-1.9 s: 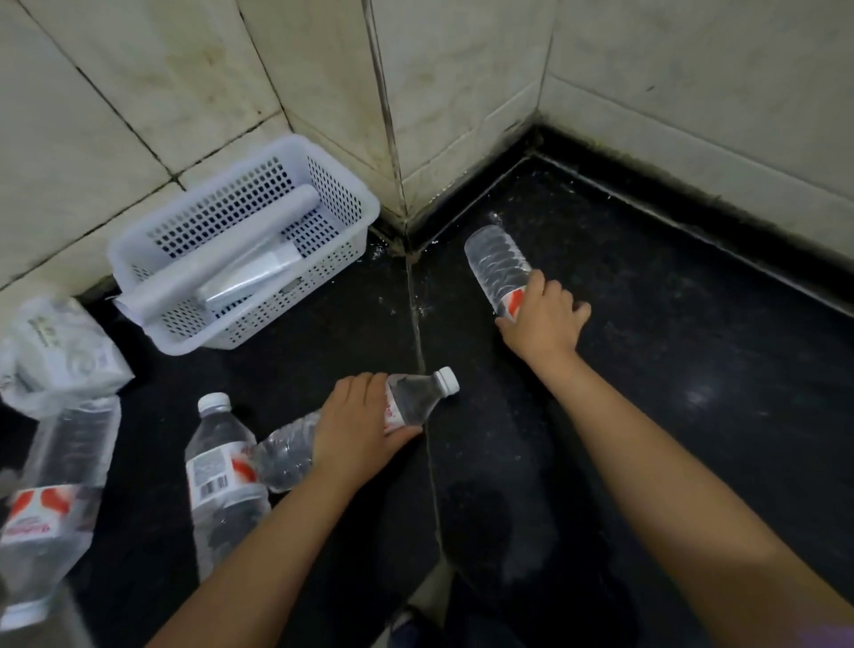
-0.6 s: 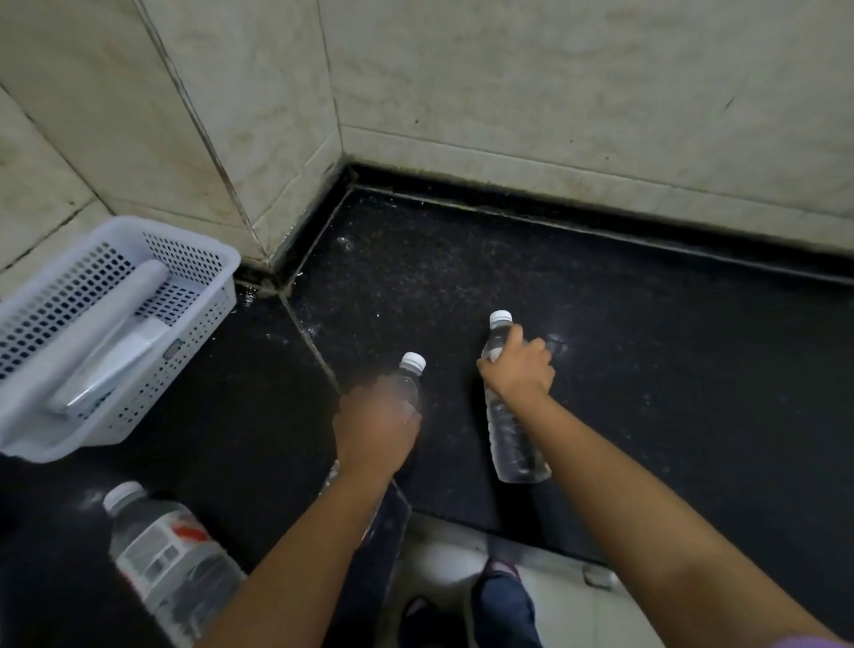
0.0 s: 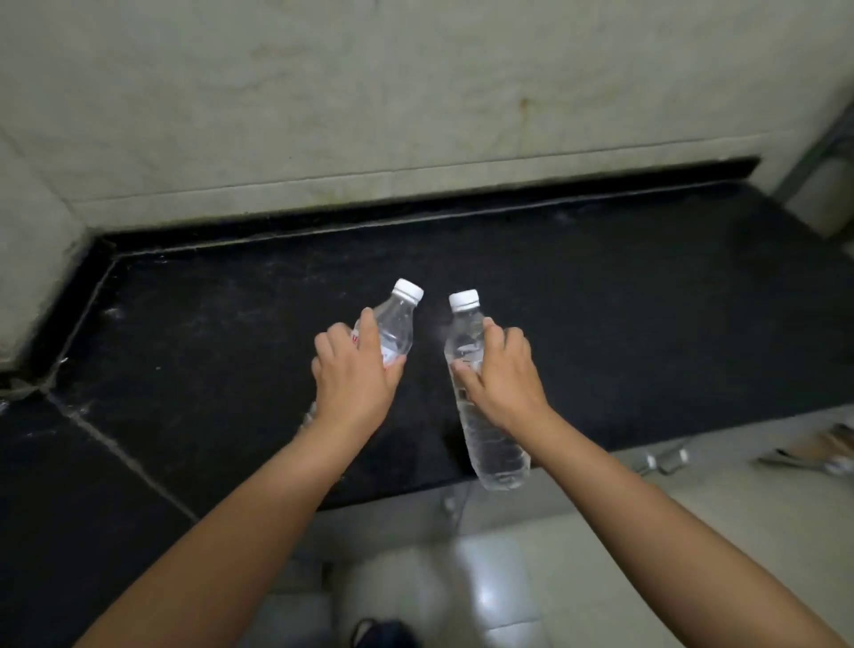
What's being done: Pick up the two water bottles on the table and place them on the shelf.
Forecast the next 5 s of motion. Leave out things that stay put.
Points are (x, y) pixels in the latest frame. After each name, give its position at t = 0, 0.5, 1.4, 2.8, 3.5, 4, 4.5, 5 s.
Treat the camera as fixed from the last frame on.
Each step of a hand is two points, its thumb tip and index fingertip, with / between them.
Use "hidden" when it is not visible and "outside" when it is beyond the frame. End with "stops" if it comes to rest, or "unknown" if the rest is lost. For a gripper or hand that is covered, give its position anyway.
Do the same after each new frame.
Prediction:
clear water bottle with white cap and red-white label: (360, 369) outside outside outside outside outside outside outside
clear water bottle with white cap and red-white label: (483, 394) outside outside outside outside outside outside outside
left hand: (395, 357)/(356, 308) outside outside outside outside outside outside outside
right hand: (455, 354)/(484, 309) outside outside outside outside outside outside outside

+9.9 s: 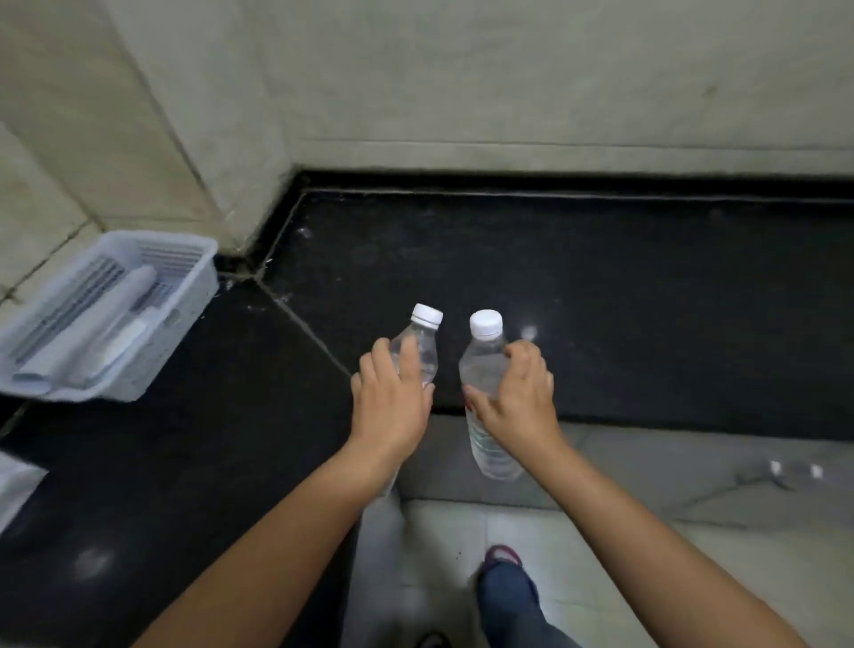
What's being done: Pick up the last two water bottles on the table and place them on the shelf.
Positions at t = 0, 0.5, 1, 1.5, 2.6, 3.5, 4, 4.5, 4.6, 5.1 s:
clear water bottle with white cap and red-white label: (403, 397) outside outside outside outside outside outside outside outside outside
clear water bottle with white cap and red-white label: (491, 397) outside outside outside outside outside outside outside outside outside
left hand: (423, 427)/(402, 356) outside outside outside outside outside outside outside outside outside
right hand: (464, 400)/(498, 357) outside outside outside outside outside outside outside outside outside

